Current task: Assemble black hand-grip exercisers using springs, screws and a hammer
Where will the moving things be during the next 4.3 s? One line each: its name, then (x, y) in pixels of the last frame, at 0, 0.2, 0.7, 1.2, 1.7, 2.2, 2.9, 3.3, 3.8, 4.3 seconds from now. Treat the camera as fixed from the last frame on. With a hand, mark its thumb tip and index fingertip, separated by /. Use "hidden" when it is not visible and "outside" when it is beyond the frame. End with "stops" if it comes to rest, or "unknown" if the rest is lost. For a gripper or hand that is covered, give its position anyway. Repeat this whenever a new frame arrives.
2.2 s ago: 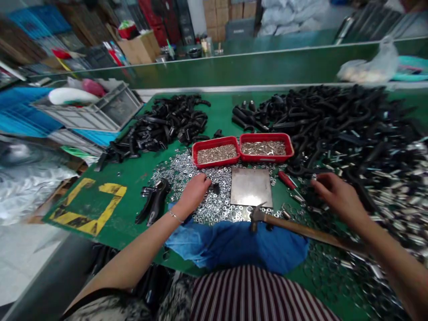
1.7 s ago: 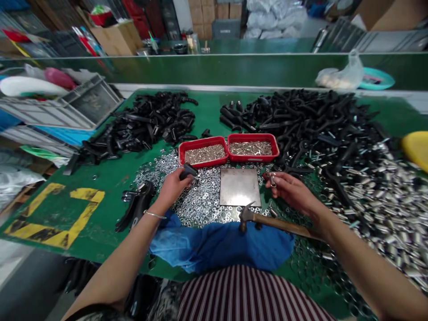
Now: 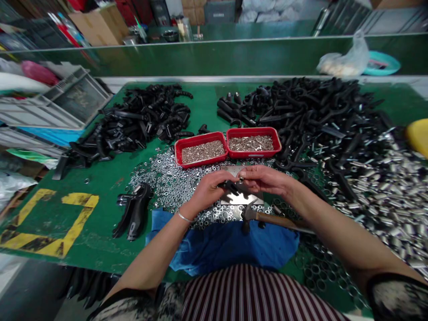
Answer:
black grip handle with T-shaped head: (231, 187) (229, 185) (228, 173) (248, 189) (216, 178) (239, 176) (244, 180) (241, 169) (246, 179) (245, 181)
silver coil spring: (241, 176) (241, 172) (252, 170) (251, 175) (216, 158) (245, 169) (243, 170) (231, 148) (238, 156) (242, 158)
left hand: (227, 188)/(238, 184) (221, 186)/(236, 180) (230, 180)/(231, 167) (261, 199)/(256, 181) (223, 160)/(224, 166) (249, 171)/(248, 173) (253, 170)/(252, 171) (243, 148)/(241, 152) (249, 155)/(249, 160) (252, 158)/(252, 162)
right hand: (240, 176)/(243, 179) (239, 173)/(240, 174) (249, 172)/(251, 171) (248, 176)/(247, 177) (282, 203)/(280, 204) (267, 175)/(263, 173) (254, 178)/(245, 188) (318, 155)/(310, 157) (272, 164)/(271, 159) (259, 175)/(258, 169)

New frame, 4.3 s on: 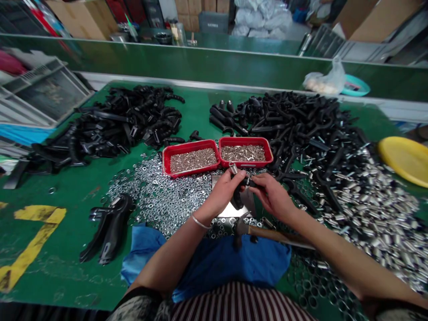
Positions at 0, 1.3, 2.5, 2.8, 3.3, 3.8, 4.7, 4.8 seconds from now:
black grip handle with T-shaped head: (237, 193) (243, 186) (226, 195) (226, 195) (230, 196) (232, 198) (230, 194) (231, 198)
wooden-handled claw hammer: (274, 235) (274, 235) (314, 229) (304, 214) (289, 203) (278, 204) (272, 196) (275, 192)
silver coil spring: (234, 169) (242, 176) (243, 192) (243, 192) (247, 190) (243, 190) stops
adjusting screw with black knob: (248, 181) (249, 187) (239, 206) (239, 206) (235, 204) (234, 203) (234, 202) (235, 206)
left hand: (245, 171)/(245, 174) (249, 179)/(248, 180) (247, 155)/(237, 157) (250, 153)/(246, 154) (229, 184)/(227, 189) (239, 187)/(235, 187) (238, 208)/(232, 178) (242, 211)/(231, 175)
right hand: (252, 188)/(251, 181) (248, 191)/(248, 206) (310, 241)/(308, 231) (301, 219)/(302, 212) (284, 211)/(280, 210) (276, 209)/(274, 213) (269, 198)/(268, 206) (273, 197)/(272, 195)

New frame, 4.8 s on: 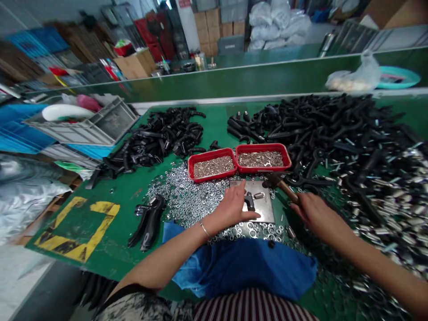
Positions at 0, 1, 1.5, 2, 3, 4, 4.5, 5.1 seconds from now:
black grip handle with T-shaped head: (247, 202) (269, 201) (268, 212) (263, 221) (264, 231) (282, 250) (274, 250) (257, 217)
black grip handle with hooked end: hidden (245, 134) (241, 198) (245, 218) (252, 214) (265, 227) (262, 230) (245, 209)
wooden-handled claw hammer: (294, 197) (299, 206) stops
silver coil spring: (259, 195) (297, 200) (278, 185) (265, 194) (273, 202) (285, 211) (279, 218) (265, 190)
left hand: (258, 214)/(248, 179) (244, 139)/(241, 138) (256, 172)/(253, 179) (259, 196)/(257, 208) (268, 215)/(262, 199) (280, 231)/(280, 197) (275, 238)/(283, 203) (266, 200)/(264, 186)
right hand: (291, 202)/(292, 200) (300, 196)/(297, 193) (276, 188)/(276, 196) (265, 201)/(268, 208) (266, 202)/(264, 209) (279, 217)/(272, 221) (277, 224)/(263, 215) (282, 171)/(265, 180)

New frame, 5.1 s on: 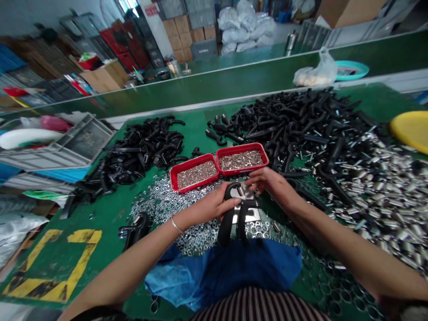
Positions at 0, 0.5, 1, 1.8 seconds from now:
left hand: (244, 202)/(243, 188) (237, 192)/(235, 193) (227, 160)/(228, 164) (203, 188)/(204, 188)
right hand: (254, 172)/(243, 182) (251, 162)/(251, 164) (239, 157)/(239, 158) (265, 208)/(262, 208)

